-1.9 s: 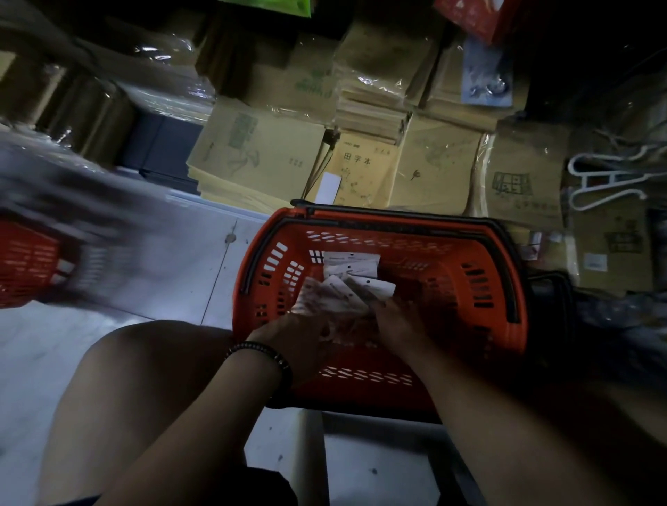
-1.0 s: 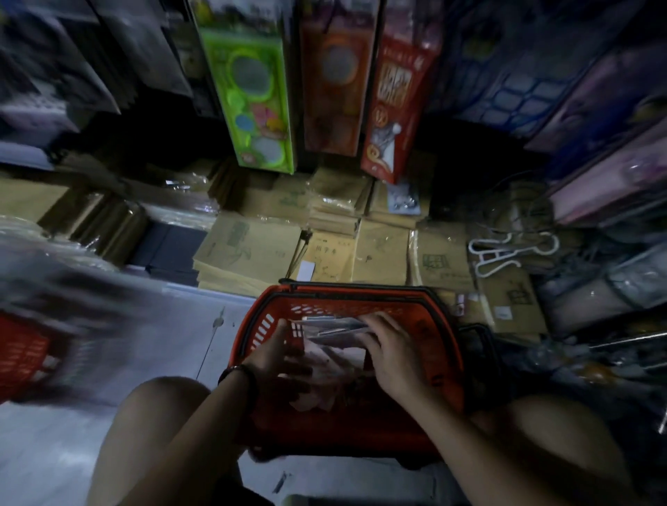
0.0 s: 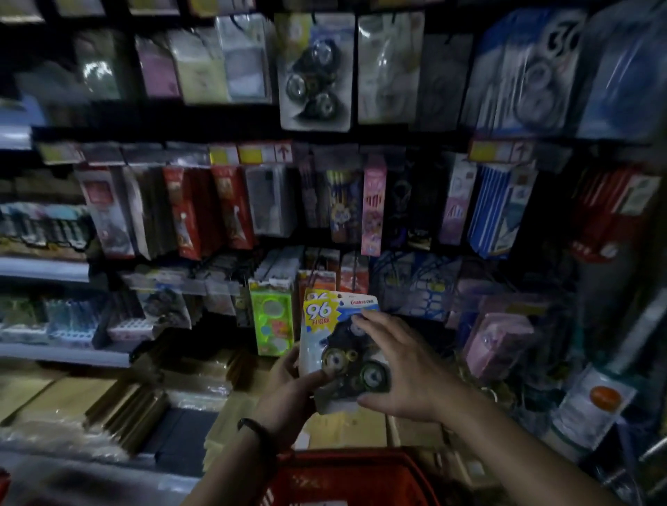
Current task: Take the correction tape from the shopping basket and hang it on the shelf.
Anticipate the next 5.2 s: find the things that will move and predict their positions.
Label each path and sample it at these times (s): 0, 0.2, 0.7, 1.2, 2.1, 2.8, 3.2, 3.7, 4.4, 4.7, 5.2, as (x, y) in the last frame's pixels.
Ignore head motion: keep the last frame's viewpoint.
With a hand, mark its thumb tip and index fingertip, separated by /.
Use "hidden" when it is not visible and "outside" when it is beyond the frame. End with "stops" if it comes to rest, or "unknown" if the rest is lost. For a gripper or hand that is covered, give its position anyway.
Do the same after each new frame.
correction tape pack with yellow 96 label: (342, 353) (341, 308) (312, 145) (302, 62) (302, 29) (308, 7) hidden hidden hidden hidden hidden
correction tape pack with yellow 96 label: (305, 344) (295, 297) (228, 149) (220, 89) (252, 96) (279, 85) (304, 63) (309, 68) (318, 124) stops
left hand: (340, 379)/(330, 349) (330, 334)/(321, 310) (219, 167)/(223, 159) (208, 113)/(211, 102) (240, 112)/(241, 105) (272, 109)/(273, 99) (269, 118)/(273, 98) (279, 132)/(281, 119) (275, 378)/(280, 362) (287, 484)/(288, 479) outside
right hand: (355, 398)/(355, 312) (357, 354)/(344, 267) (318, 200)/(318, 116) (301, 119)/(305, 30) (297, 99)/(292, 57) (292, 134)/(283, 55) (318, 122)/(311, 43) (328, 114)/(312, 43) (322, 313)/(320, 291) (337, 463)/(335, 448) outside

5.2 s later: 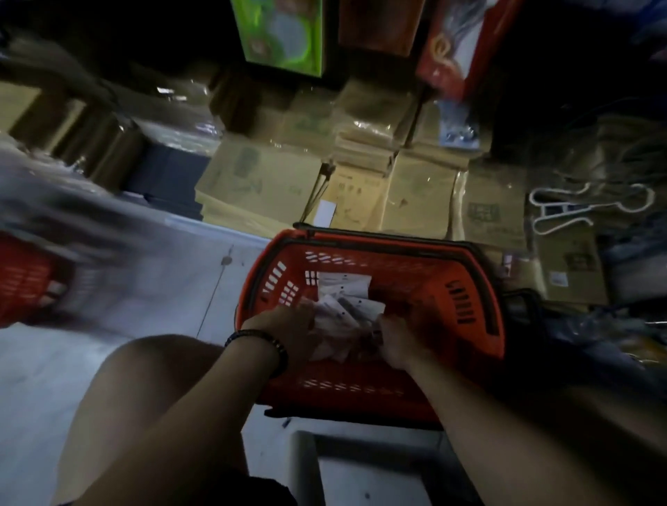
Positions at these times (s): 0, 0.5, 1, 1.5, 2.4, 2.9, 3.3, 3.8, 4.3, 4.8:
correction tape pack with yellow 96 label: hidden hidden hidden hidden (393, 310) outside hidden hidden hidden hidden
correction tape pack with yellow 96 label: hidden hidden (314, 317) (312, 322) (356, 336) (453, 287) hidden hidden hidden hidden
left hand: (322, 334)/(313, 314) (331, 344)/(318, 328) (327, 363)/(327, 344) (327, 369)/(330, 350) (340, 329)/(333, 279) (384, 278)/(387, 232) (304, 67)/(258, 42) unknown
right hand: (377, 348)/(376, 336) (369, 330)/(364, 323) (323, 328)/(328, 309) (327, 326)/(332, 319) (389, 305)/(386, 291) (583, 154)/(553, 200) unknown

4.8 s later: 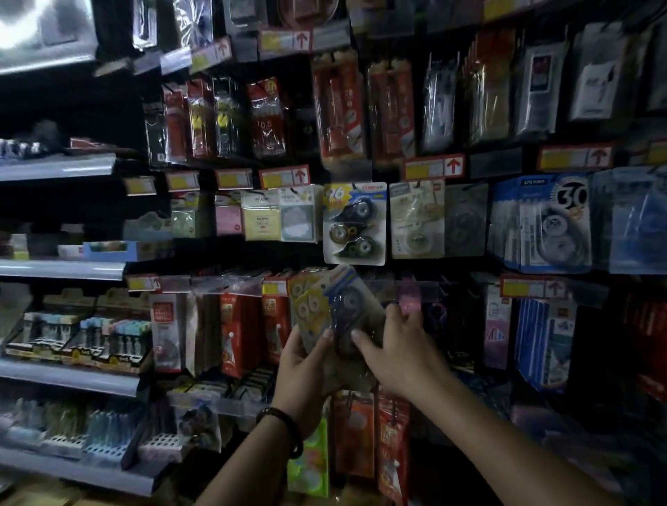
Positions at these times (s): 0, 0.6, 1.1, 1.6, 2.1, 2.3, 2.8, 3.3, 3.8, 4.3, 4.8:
correction tape pack with yellow 96 label: (346, 326) (342, 288) (347, 222) (347, 223) (351, 200) (351, 200) hidden hidden hidden hidden hidden
correction tape pack with yellow 96 label: (300, 303) (291, 287) (286, 263) (297, 263) (312, 259) (320, 260) (352, 226) (352, 225) (354, 213) stops
left hand: (330, 334)/(330, 319) (307, 287)/(305, 280) (278, 260)/(264, 248) (285, 261)/(274, 251) (300, 257)/(292, 247) (311, 259)/(301, 248) (314, 280)/(312, 258) (323, 288)/(323, 271) (318, 343)/(320, 334) outside outside
right hand: (352, 330)/(386, 311) (352, 335)/(338, 260) (355, 261)/(346, 204) (355, 253)/(344, 204) (315, 293)/(315, 226) (323, 294)/(321, 230) (353, 268)/(357, 210) (349, 256)/(350, 205) (353, 281)/(356, 255) outside outside

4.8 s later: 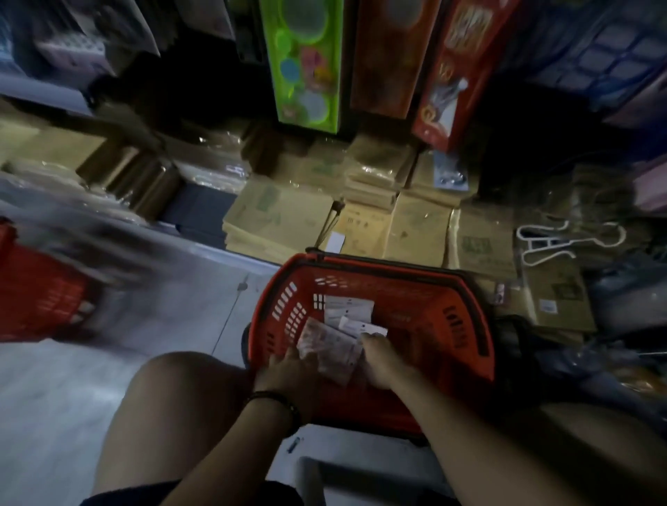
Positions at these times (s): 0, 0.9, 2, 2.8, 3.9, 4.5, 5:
correction tape pack with yellow 96 label: (362, 336) (358, 335) (383, 347) hidden hidden hidden hidden
correction tape pack with yellow 96 label: (328, 349) (324, 342) (339, 272) outside hidden hidden hidden
left hand: (321, 378)/(318, 351) (331, 384)/(332, 364) (344, 334)/(342, 262) outside unknown
right hand: (359, 357)/(363, 346) (348, 358)/(349, 354) (382, 273)/(375, 278) unknown

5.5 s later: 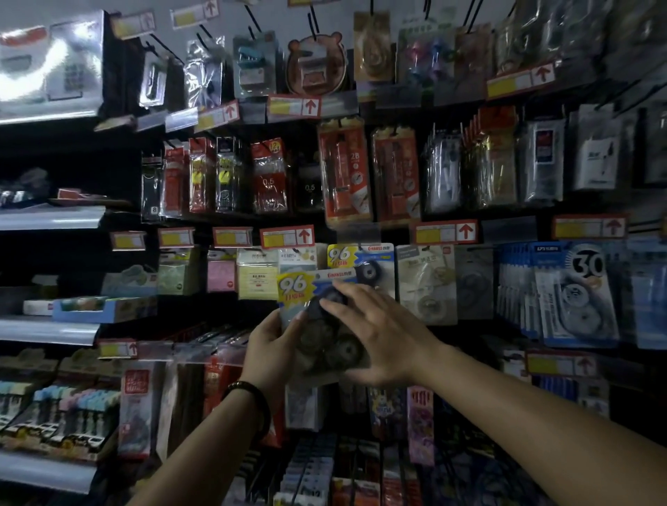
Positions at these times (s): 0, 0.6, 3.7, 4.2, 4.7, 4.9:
correction tape pack with yellow 96 label: (321, 327) (355, 295) hidden hidden hidden hidden
left hand: (303, 314)/(308, 311) (321, 346)/(319, 321) outside outside outside outside
right hand: (338, 374)/(326, 295) (367, 345)/(358, 280) outside outside outside outside

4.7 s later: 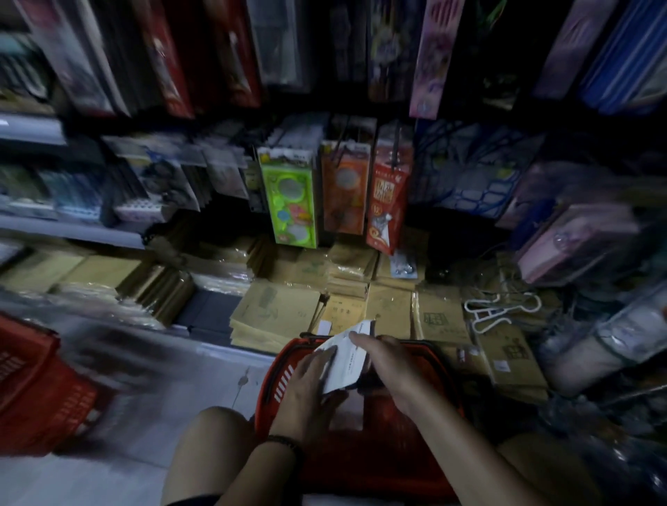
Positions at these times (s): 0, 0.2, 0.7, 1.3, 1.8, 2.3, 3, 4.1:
correction tape pack with yellow 96 label: (360, 360) (337, 324) (349, 209) outside outside outside outside hidden
correction tape pack with yellow 96 label: (340, 360) (325, 327) (266, 171) outside outside outside outside outside
left hand: (342, 390)/(334, 344) (336, 357)/(334, 318) (325, 225)/(325, 205) outside outside outside outside outside
right hand: (347, 336)/(346, 357) (355, 293)/(349, 328) (360, 273)/(351, 150) outside outside outside outside outside

